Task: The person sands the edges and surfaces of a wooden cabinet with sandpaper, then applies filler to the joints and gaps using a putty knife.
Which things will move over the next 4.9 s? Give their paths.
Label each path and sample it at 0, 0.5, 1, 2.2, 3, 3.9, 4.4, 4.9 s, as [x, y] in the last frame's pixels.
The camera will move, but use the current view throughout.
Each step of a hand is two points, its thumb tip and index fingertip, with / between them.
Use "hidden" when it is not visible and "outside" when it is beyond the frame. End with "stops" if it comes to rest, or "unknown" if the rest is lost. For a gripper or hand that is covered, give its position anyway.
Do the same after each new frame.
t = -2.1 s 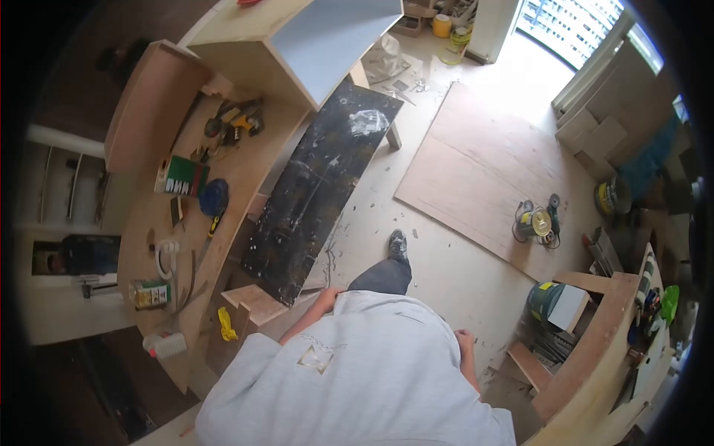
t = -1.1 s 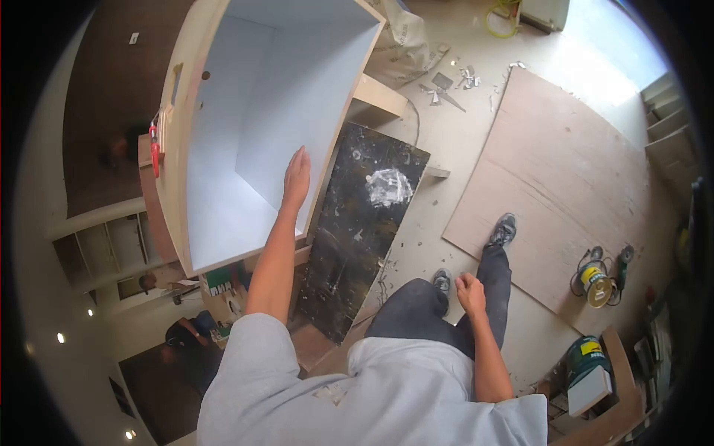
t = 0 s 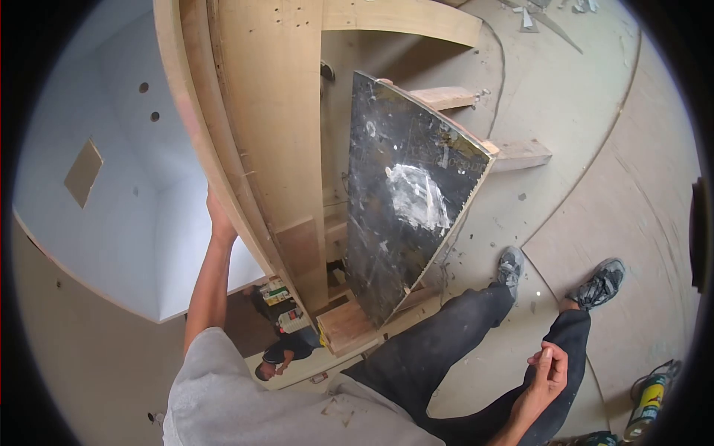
dark sandpaper sheet: [260, 239] [260, 239] [260, 239] [260, 239] [260, 239] [260, 239] [260, 239] [264, 266]
left hand: [238, 181]/[229, 166] [207, 166]/[207, 138] [215, 198]/[213, 166] outside [368, 414]/[373, 400] [393, 445]/[402, 439] [370, 417]/[378, 412] [394, 436]/[399, 428]
right hand: [551, 349]/[542, 350] [527, 344]/[522, 347] [472, 395]/[486, 403] [64, 264]/[59, 251] [203, 334]/[202, 327] [282, 199]/[280, 194] [272, 201]/[270, 195] [253, 269]/[254, 257]

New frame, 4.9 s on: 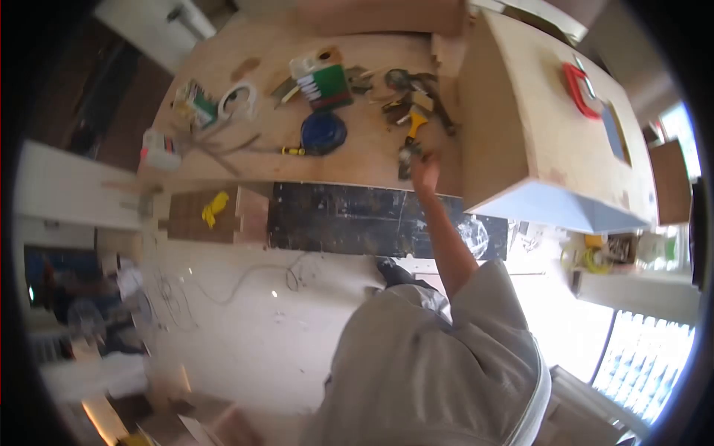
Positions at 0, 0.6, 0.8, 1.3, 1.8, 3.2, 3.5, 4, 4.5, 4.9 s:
dark sandpaper sheet: [408, 159] [452, 268] [466, 270] [563, 230] [572, 195] [521, 180] [520, 151] [523, 177] [576, 195] [575, 188]
left hand: [340, 372]/[335, 364] [315, 332]/[312, 324] [328, 325]/[326, 316] [340, 343]/[338, 333] [422, 225]/[416, 210] [527, 97]/[536, 90] stops
right hand: [414, 156]/[423, 153] [453, 269]/[454, 257] [465, 270]/[467, 260] [562, 249]/[570, 226] [578, 221]/[591, 194] [518, 190]/[538, 165] [521, 176]/[536, 145] [525, 193]/[540, 164] [558, 203]/[578, 187] [563, 195]/[576, 181]

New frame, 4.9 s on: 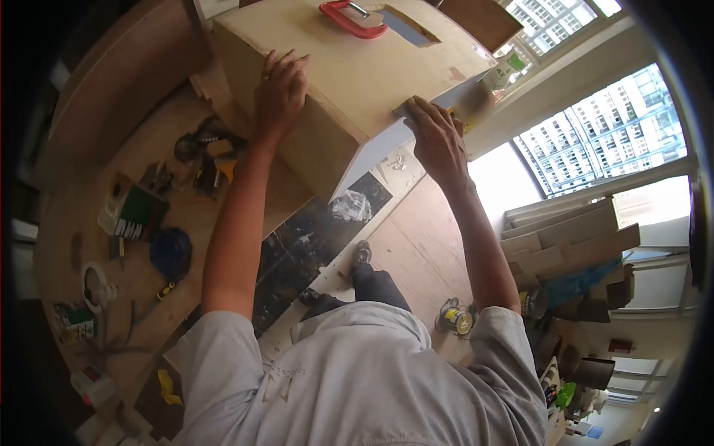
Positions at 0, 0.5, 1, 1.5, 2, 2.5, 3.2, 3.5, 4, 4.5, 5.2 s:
dark sandpaper sheet: [406, 110] [361, 137] [395, 101] [358, 131] [401, 113] [377, 134] [384, 126] [406, 145] [411, 124] [404, 114] [420, 101]
left hand: [304, 74]/[311, 59] [301, 72]/[308, 57] [301, 73]/[308, 58] [302, 70]/[308, 55] [301, 73]/[307, 59] [302, 71]/[309, 58] [304, 74]/[310, 60] [303, 73]/[310, 60] [301, 74]/[309, 60] [313, 56]/[310, 50] [331, 56]/[318, 36]
right hand: [400, 129]/[403, 106] [377, 147]/[373, 123] [390, 113]/[388, 101] [371, 139]/[371, 120] [391, 135]/[394, 113] [379, 152]/[400, 121] [366, 129]/[391, 132] [395, 150]/[412, 137] [409, 125]/[412, 121] [402, 112]/[417, 112] [425, 98]/[416, 106]

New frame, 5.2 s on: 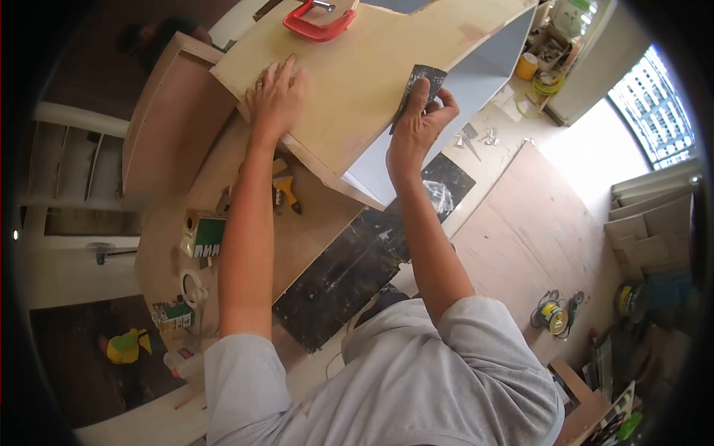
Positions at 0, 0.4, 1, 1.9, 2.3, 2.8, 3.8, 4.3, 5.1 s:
dark sandpaper sheet: [421, 90] [425, 98] [371, 133] [384, 89] [380, 101] [365, 123] [374, 112] [367, 135] [379, 100]
right hand: [417, 88]/[425, 96] [424, 95]/[428, 103] [364, 131]/[417, 107] [367, 98]/[416, 76] [362, 115]/[410, 88] [351, 132]/[401, 100] [355, 127]/[400, 99] [355, 140]/[402, 107] [364, 110]/[415, 90]

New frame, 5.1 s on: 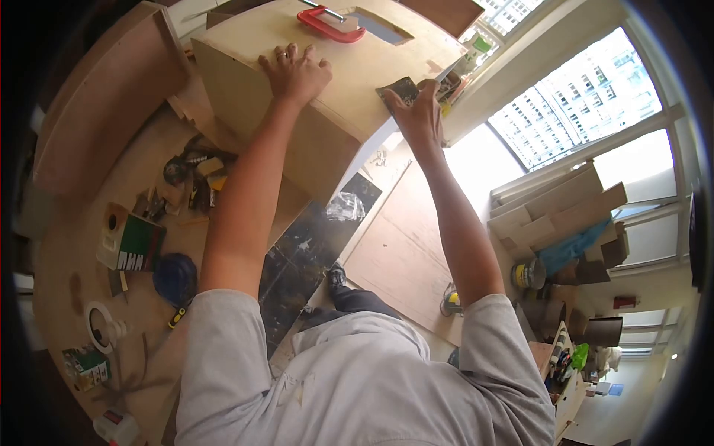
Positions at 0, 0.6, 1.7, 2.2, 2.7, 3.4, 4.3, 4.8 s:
dark sandpaper sheet: [398, 93] [391, 100] [401, 98] [448, 144] [452, 240] [473, 100] [394, 112] [428, 80]
left hand: [322, 65]/[307, 47] [321, 63]/[307, 45] [322, 62]/[308, 44] [322, 63]/[310, 44] [467, 185]/[462, 157] [432, 117]/[429, 86] unknown
right hand: [387, 96]/[424, 92] [380, 105]/[419, 98] [386, 102]/[423, 98] [450, 137]/[453, 140] [453, 236]/[453, 233] [477, 104]/[478, 92] [394, 136]/[388, 113] [427, 90]/[426, 79]

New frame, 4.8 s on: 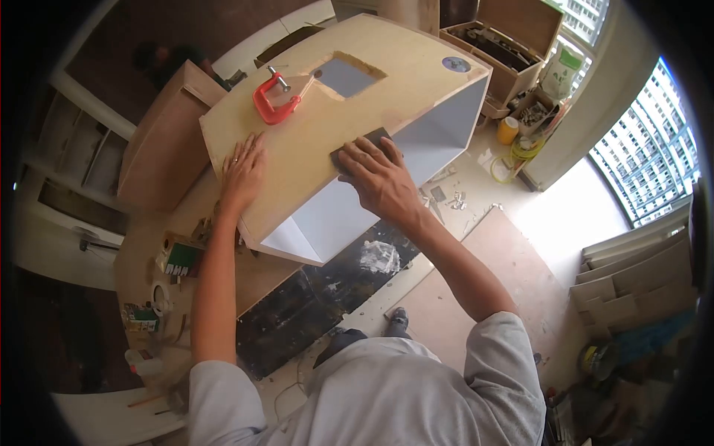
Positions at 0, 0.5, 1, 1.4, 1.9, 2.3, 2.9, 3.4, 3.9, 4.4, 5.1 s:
dark sandpaper sheet: [359, 148] [385, 127] [428, 95] [428, 94] [379, 121] [371, 134] [401, 111] [387, 124] [351, 154] [479, 84] [392, 122]
right hand: [359, 163]/[352, 149] [383, 147]/[374, 137] [414, 113]/[398, 106] [415, 108]/[401, 105] [384, 130]/[370, 123] [375, 140]/[362, 127] [393, 121]/[389, 111] [374, 131]/[382, 120] [345, 157]/[349, 144] [474, 91]/[468, 87] [365, 135]/[403, 118]

